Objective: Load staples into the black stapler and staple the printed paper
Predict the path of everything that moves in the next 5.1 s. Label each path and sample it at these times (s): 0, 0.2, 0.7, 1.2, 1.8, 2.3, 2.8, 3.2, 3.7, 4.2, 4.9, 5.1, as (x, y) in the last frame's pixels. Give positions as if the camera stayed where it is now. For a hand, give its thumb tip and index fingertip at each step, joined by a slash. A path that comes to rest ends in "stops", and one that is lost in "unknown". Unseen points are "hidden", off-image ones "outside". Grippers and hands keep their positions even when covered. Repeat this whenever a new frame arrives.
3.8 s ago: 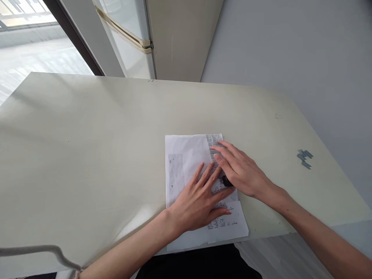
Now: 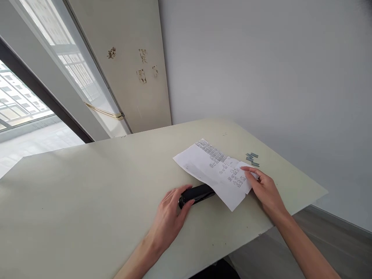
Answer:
black stapler: (198, 195) (191, 193) (165, 188) (165, 189) (165, 191) (165, 192) (163, 193) (169, 189) (142, 213) (157, 204) (158, 176) (146, 168)
single staple strip: hidden hidden hidden hidden hidden hidden (144, 203) (145, 187) (127, 199) stops
left hand: (191, 201)/(191, 188) (183, 201)/(183, 190) (156, 195)/(156, 185) (154, 198)/(153, 192) (149, 200)/(152, 199) (151, 203)/(152, 196) (150, 204)/(153, 198) (135, 195)/(134, 177) (128, 194)/(136, 186) (129, 195)/(134, 187) (133, 195)/(139, 185) (125, 191)/(133, 186)

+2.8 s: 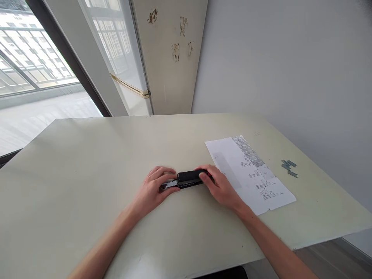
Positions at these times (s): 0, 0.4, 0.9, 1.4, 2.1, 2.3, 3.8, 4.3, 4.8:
black stapler: (191, 178) (200, 176) (176, 194) (194, 189) (188, 160) (174, 149) (161, 141) stops
printed paper: (248, 170) (248, 170) (248, 170) (248, 170) (248, 170) (248, 170) (248, 170) (246, 170) (238, 172)
single staple strip: (172, 184) (176, 168) (154, 176) (154, 176) (155, 176) (155, 176) (292, 171) hidden hidden
left hand: (179, 186)/(180, 181) (166, 174)/(163, 156) (155, 171)/(163, 165) (160, 172)/(164, 165) (165, 173)/(169, 164) (154, 168)/(162, 164) (159, 168)/(167, 165) (160, 167)/(167, 165) (163, 168)/(170, 170)
right hand: (201, 173)/(197, 171) (204, 181)/(202, 176) (183, 197)/(172, 203) (210, 192)/(194, 191) (186, 165)/(191, 157) (170, 153)/(177, 147) (288, 171)/(286, 170) (276, 186)/(276, 173) (261, 199)/(258, 180)

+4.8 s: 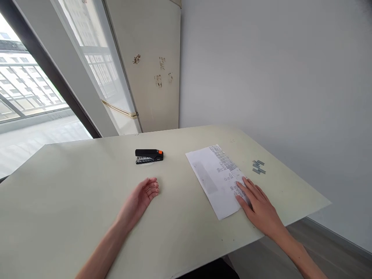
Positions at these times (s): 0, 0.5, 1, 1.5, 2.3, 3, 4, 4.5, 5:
black stapler: (149, 156) (149, 156) (149, 156) (149, 156) (160, 154) (192, 170) (202, 177) stops
printed paper: (217, 177) (186, 206) (149, 220) (145, 211) stops
left hand: (150, 179)/(156, 181) (176, 217)/(181, 196) (138, 230)/(138, 215) (124, 235)/(126, 218) (124, 228)/(127, 212) (127, 227)/(129, 213) (190, 188)/(188, 179) (190, 182)/(189, 180) (185, 182)/(185, 181)
right hand: (238, 198)/(236, 182) (229, 208)/(224, 194) (219, 189)/(217, 190) (183, 171)/(182, 171) (163, 156)/(167, 153) (197, 173)/(198, 170) (208, 180)/(207, 176) (210, 168)/(207, 175) (209, 172)/(206, 174)

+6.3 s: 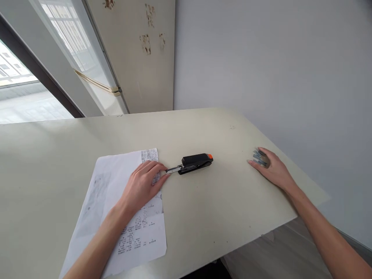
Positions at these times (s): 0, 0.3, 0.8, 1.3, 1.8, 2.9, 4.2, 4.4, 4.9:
bunch of staple strips: (260, 158) (248, 155) (184, 137) (131, 141) stops
single staple strip: hidden hidden hidden hidden hidden hidden (145, 157) (146, 161) (151, 165)
left hand: (169, 175)/(167, 172) (171, 182)/(169, 165) (149, 187)/(146, 167) (152, 190)/(151, 172) (143, 166)/(145, 161) (140, 148)/(140, 145) (148, 156)/(151, 156) (149, 161)/(153, 159) (153, 165)/(155, 163)
right hand: (251, 160)/(257, 148) (240, 152)/(237, 147) (181, 136)/(177, 135) (132, 138)/(126, 137) (195, 138)/(191, 143) (195, 170)/(190, 164) stops

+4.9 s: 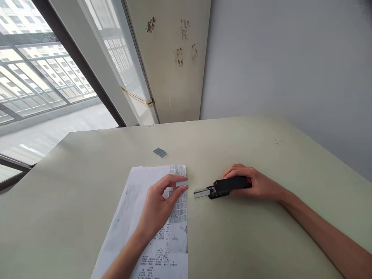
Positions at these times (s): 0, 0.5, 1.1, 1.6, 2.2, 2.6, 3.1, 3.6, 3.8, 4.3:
black stapler: (231, 186) (229, 189) (229, 189) (228, 189) (229, 191) (223, 204) (221, 206) stops
printed paper: (149, 222) (149, 222) (149, 222) (149, 222) (149, 222) (149, 222) (149, 222) (149, 222) (148, 232) (141, 271)
single staple strip: (182, 184) (192, 191) (199, 194) (200, 195) (203, 204) hidden hidden hidden hidden hidden
left hand: (185, 185)/(187, 182) (196, 193)/(198, 190) (201, 197)/(204, 193) (203, 198)/(205, 193) (201, 211)/(203, 206) (209, 219)/(204, 207) (208, 212)/(200, 207) (179, 248)/(181, 215) outside/(164, 251) outside
right hand: (230, 195)/(224, 186) (227, 197)/(222, 188) (228, 197)/(223, 187) (228, 197)/(223, 187) (230, 197)/(225, 188) (225, 212)/(219, 200) (220, 213)/(216, 204) (222, 216)/(217, 203) (223, 218)/(217, 204) (224, 221)/(218, 206)

